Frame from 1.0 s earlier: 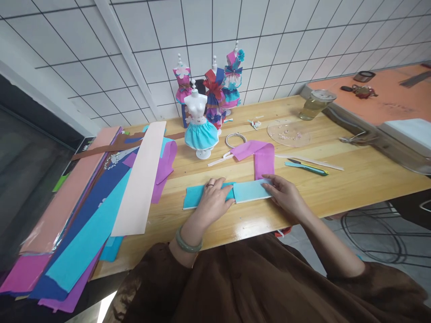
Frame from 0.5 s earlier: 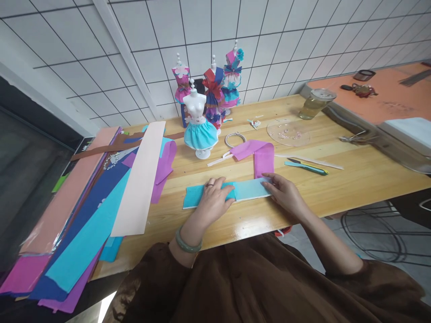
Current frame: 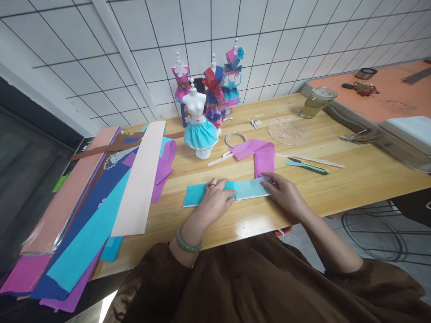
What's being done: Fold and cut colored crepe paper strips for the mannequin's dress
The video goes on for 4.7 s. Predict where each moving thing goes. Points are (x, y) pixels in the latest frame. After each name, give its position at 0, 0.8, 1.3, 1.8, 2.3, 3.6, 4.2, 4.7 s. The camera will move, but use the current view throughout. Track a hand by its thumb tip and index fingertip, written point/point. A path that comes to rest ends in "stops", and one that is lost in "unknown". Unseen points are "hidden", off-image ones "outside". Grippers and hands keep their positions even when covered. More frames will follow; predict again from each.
right hand: (263, 182)/(261, 175) (248, 204)/(240, 197) (248, 204)/(239, 200) (248, 205)/(239, 200) (249, 205)/(239, 199) (247, 205)/(239, 201) (248, 203)/(238, 201) (268, 165)/(261, 160)

